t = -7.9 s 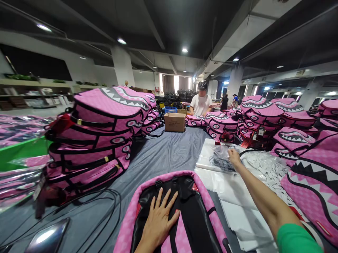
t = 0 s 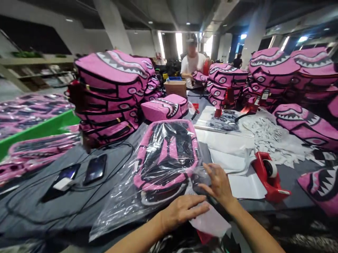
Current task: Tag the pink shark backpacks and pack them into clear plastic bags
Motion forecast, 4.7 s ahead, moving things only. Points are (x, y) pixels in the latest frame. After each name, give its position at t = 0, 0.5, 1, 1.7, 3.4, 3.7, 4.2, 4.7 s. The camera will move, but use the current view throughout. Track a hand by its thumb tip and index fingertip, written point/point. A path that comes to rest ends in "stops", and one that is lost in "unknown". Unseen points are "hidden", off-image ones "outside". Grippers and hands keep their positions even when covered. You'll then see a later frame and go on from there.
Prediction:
clear plastic bag: (161, 172) (170, 169) (170, 171) (179, 169) (183, 175) (177, 176) (176, 172) (176, 169)
right hand: (205, 179)/(205, 168) (223, 171)/(219, 172) (228, 181)/(229, 180) (231, 197)/(237, 192) (237, 188)/(233, 181) (237, 201)/(231, 198) (234, 174)/(231, 179) (226, 169)/(225, 174)

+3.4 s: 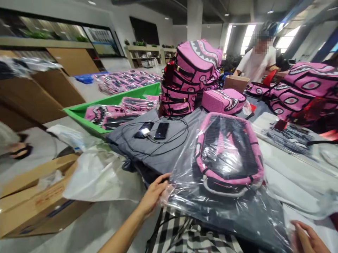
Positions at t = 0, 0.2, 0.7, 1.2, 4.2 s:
clear plastic bag: (227, 172) (221, 170) (221, 166) (220, 163) (224, 160)
left hand: (166, 180)/(168, 174) (160, 193)/(172, 193) (169, 182)/(164, 185) (221, 191)/(217, 179) (221, 177)/(220, 179)
right hand: (293, 228)/(288, 215) (295, 245)/(288, 235) (308, 212)/(293, 212) (293, 198)/(282, 201) unknown

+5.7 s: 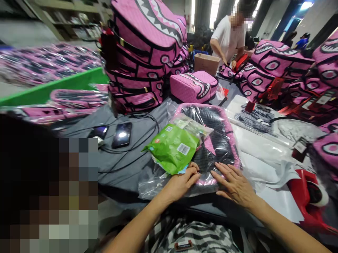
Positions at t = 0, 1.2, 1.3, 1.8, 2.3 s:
left hand: (197, 177)/(196, 180) (182, 177)/(182, 178) (182, 176)/(181, 178) (183, 177)/(181, 179) (182, 175)/(184, 179)

